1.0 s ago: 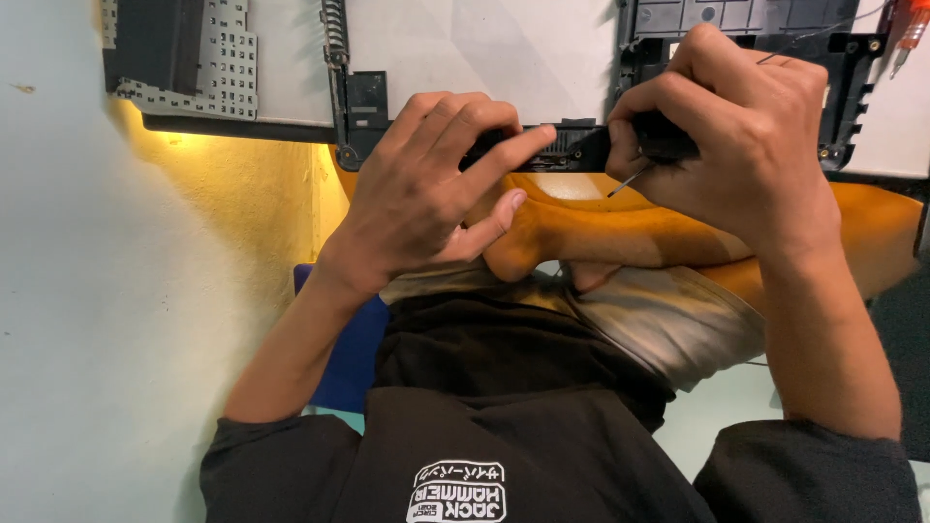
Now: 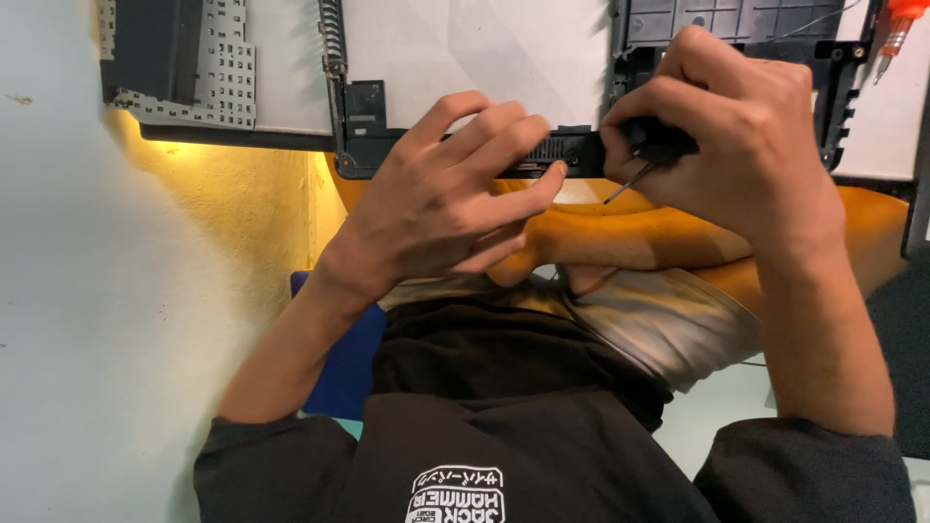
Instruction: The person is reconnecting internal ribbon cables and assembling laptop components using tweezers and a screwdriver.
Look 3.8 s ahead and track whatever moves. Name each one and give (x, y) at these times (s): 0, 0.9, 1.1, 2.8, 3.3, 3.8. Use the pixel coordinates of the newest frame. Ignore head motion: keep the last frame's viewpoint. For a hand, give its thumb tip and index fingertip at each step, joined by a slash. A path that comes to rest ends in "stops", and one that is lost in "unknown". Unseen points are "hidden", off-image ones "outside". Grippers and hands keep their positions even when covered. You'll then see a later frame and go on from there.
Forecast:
black tweezers: (648, 157) (680, 141) (694, 123) hidden hidden hidden
thin black cable: (593, 138) (613, 141) (618, 142) hidden hidden (639, 65)
left hand: (531, 203)/(552, 172) (533, 192)/(573, 158) (534, 183)/(569, 152) (552, 201)/(592, 147) (543, 211)/(588, 149) (546, 203)/(590, 146)
right hand: (610, 109)/(620, 115) (630, 118)/(627, 117) (629, 122)/(640, 124) unknown

